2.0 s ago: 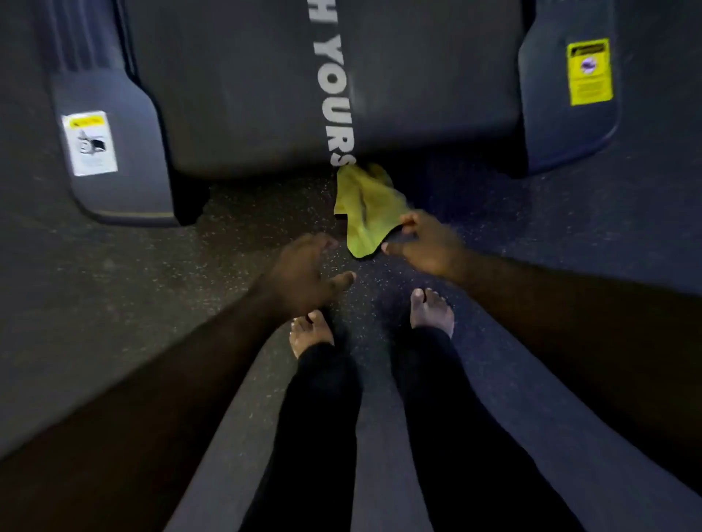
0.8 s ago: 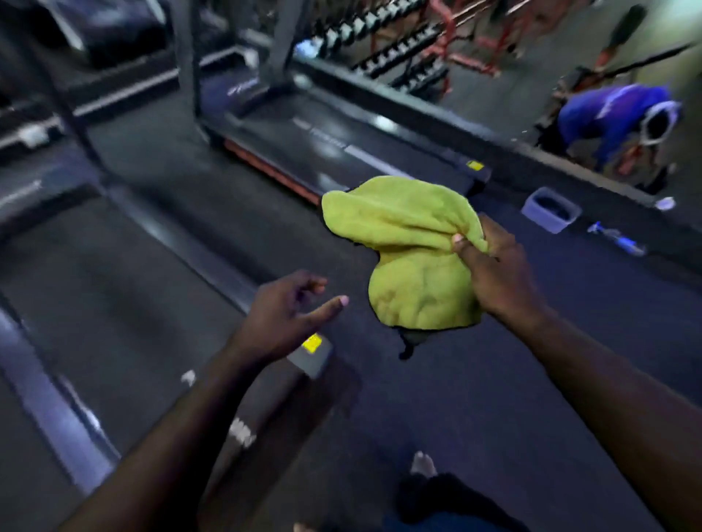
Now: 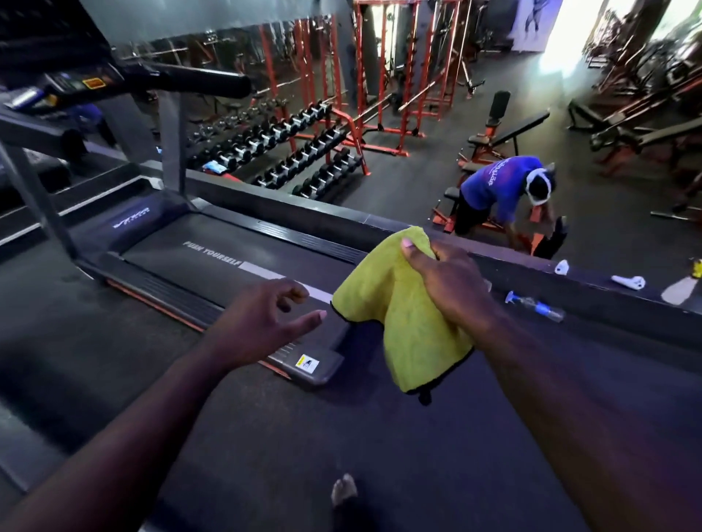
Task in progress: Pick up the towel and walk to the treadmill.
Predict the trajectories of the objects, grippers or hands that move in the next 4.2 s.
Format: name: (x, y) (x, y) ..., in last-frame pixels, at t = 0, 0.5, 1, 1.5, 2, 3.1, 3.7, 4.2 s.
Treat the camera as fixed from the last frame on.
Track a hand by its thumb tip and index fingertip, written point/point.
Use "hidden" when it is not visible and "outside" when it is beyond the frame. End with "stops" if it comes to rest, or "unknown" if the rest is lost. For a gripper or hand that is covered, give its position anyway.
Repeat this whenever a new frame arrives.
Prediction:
yellow-green towel: (408, 307) (341, 172) (329, 152) (288, 115) (203, 36) outside (112, 30) (123, 30)
left hand: (325, 316)/(308, 300) (333, 185)/(322, 163) (322, 115)/(327, 121) (255, 96)/(254, 94) (178, 36)/(176, 26) outside (87, 23)/(75, 20) (102, 29)/(99, 23)
right hand: (405, 239)/(399, 247) (342, 140)/(341, 145) (325, 125)/(323, 122) (278, 84)/(276, 74) (213, 27)/(208, 21) outside (134, 31)/(126, 12) (141, 33)/(132, 18)

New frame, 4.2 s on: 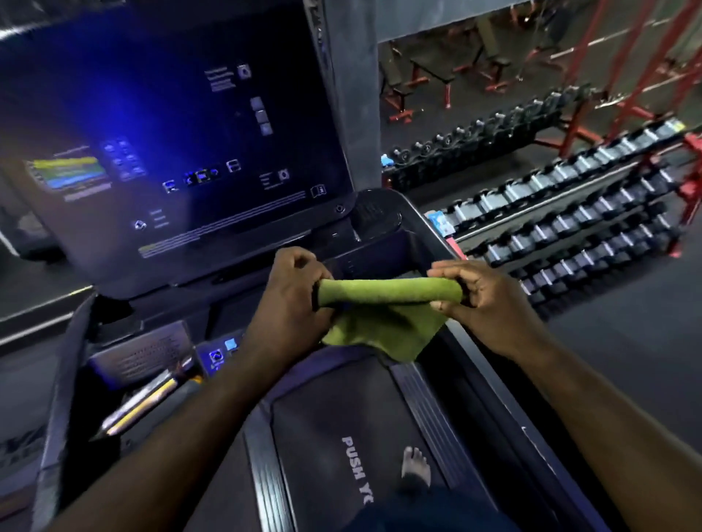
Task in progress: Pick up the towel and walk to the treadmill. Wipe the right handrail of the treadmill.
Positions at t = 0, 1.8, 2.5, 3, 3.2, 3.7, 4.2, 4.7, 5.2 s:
yellow-green towel: (386, 310) (504, 313) (500, 291) (497, 311) (500, 303) (488, 295) (488, 303) (522, 334) (556, 362)
left hand: (330, 307)/(332, 283) (469, 301)/(467, 307) (448, 299)/(448, 288) (442, 298)/(447, 291) (438, 301)/(444, 295) (428, 301)/(435, 293) (435, 312)/(442, 295) (440, 323)/(465, 295) (477, 314)/(475, 289)
right hand: (434, 306)/(431, 273) (470, 322)/(506, 270) (479, 315)/(478, 283) (481, 304)/(490, 270) (473, 308)/(471, 273) (469, 314)/(450, 286) (472, 321)/(463, 292) (506, 339)/(523, 308) (532, 357)/(552, 335)

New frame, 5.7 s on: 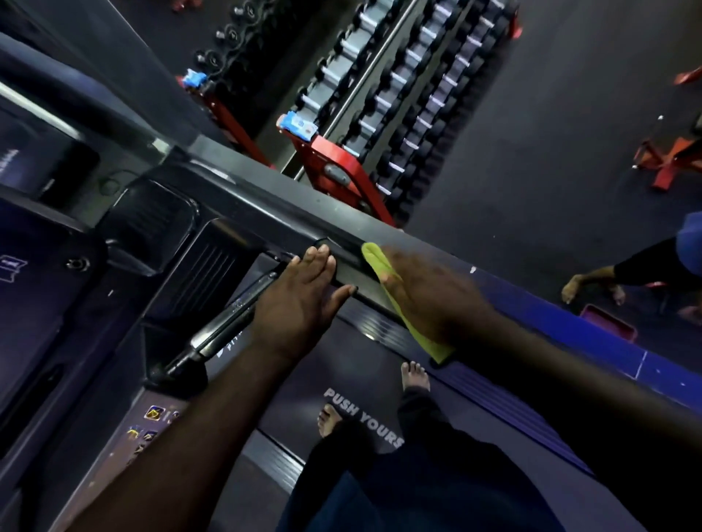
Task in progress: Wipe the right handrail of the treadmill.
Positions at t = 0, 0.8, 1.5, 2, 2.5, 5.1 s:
yellow-green towel: (404, 304) (443, 299) hidden hidden (583, 386) (607, 406)
left hand: (345, 285)/(324, 259) (334, 280)/(321, 259) (333, 285)/(325, 260) (373, 300)/(354, 265) (458, 302)/(420, 310) (492, 312)/(448, 305)
right hand: (374, 258)/(369, 236) (400, 278)/(386, 265) unknown

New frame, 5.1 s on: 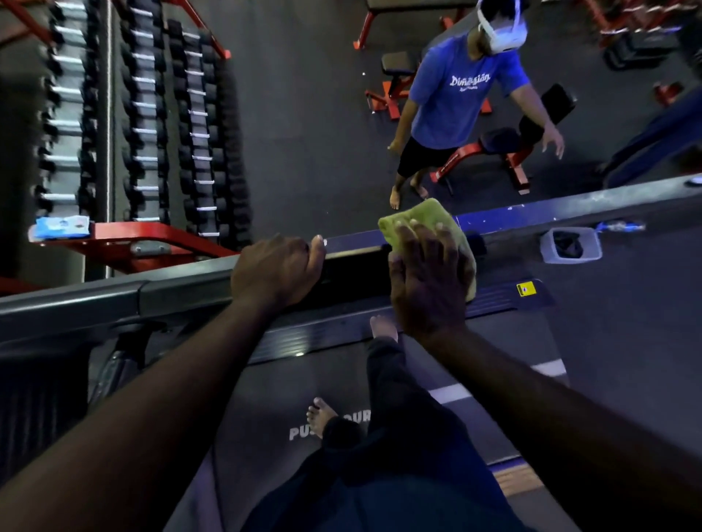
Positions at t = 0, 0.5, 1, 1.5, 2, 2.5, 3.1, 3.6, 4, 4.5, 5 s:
yellow-green towel: (428, 241) (420, 244) (410, 246) (447, 249) (443, 251) (362, 260) (351, 265) (454, 242) (432, 254) (427, 269) (457, 257)
left hand: (322, 235)/(296, 258) (318, 245)/(294, 260) (307, 246)/(290, 264) (285, 272)/(254, 264) (286, 331)/(244, 286) (281, 329)/(247, 284) (276, 350)/(242, 285) (350, 276)/(290, 270) (346, 276)/(287, 272) (356, 324)/(317, 341) (424, 330)/(448, 315)

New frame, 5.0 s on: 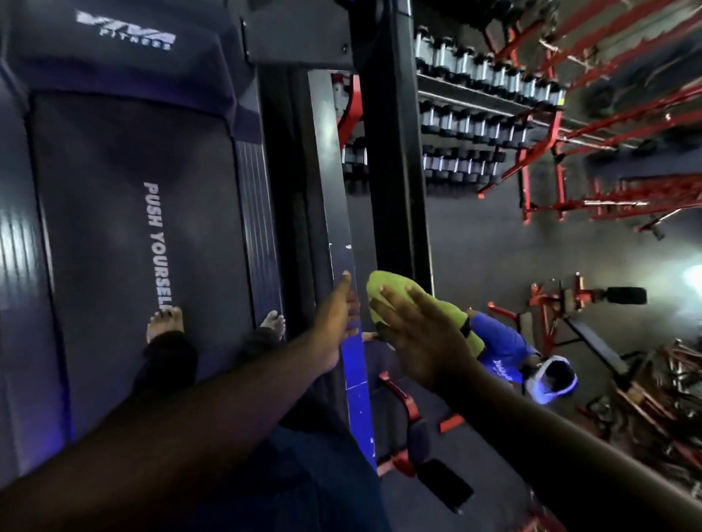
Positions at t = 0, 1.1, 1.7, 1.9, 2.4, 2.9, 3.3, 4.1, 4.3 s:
yellow-green towel: (417, 309) (395, 171) (392, 151) (392, 75) (407, 124) (434, 200) (407, 150) (408, 206) (408, 207)
left hand: (348, 274)/(363, 299) (411, 241)/(393, 234) (421, 217)/(393, 196) (421, 220)/(387, 195) (405, 202)/(384, 190) (426, 96)/(409, 127) (424, 92)/(385, 103) (428, 114)/(389, 105) (424, 125)/(391, 107)
right hand: (393, 335)/(385, 315) (374, 176)/(377, 163) (367, 129)/(374, 115) (366, 98)/(374, 96) (400, 140)/(386, 113) (435, 185)/(435, 161) (420, 112)/(402, 107) (409, 173)/(385, 180) (403, 167)/(385, 173)

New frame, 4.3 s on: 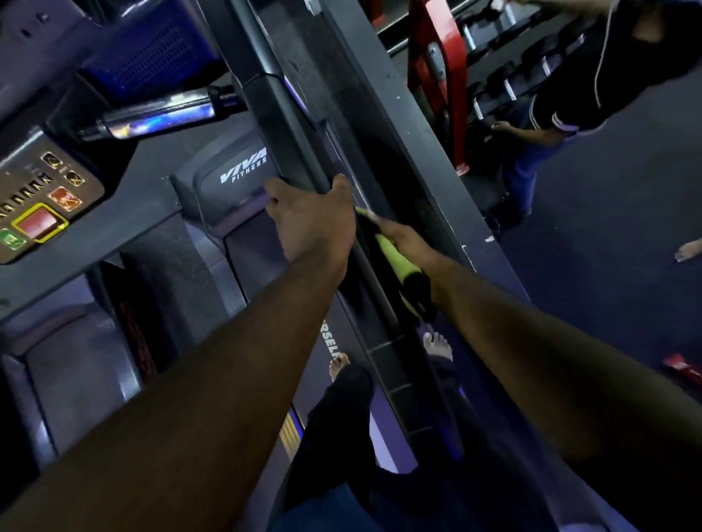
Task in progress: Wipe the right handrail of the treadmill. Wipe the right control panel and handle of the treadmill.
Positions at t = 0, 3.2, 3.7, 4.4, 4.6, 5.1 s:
yellow-green towel: (399, 263) hidden (446, 352) (213, 292) (166, 200) (151, 107)
left hand: (341, 174)/(296, 182) (329, 161)/(290, 185) (344, 187)/(309, 191) (130, 224)/(138, 228) (97, 192)/(97, 193) (41, 171)/(30, 152)

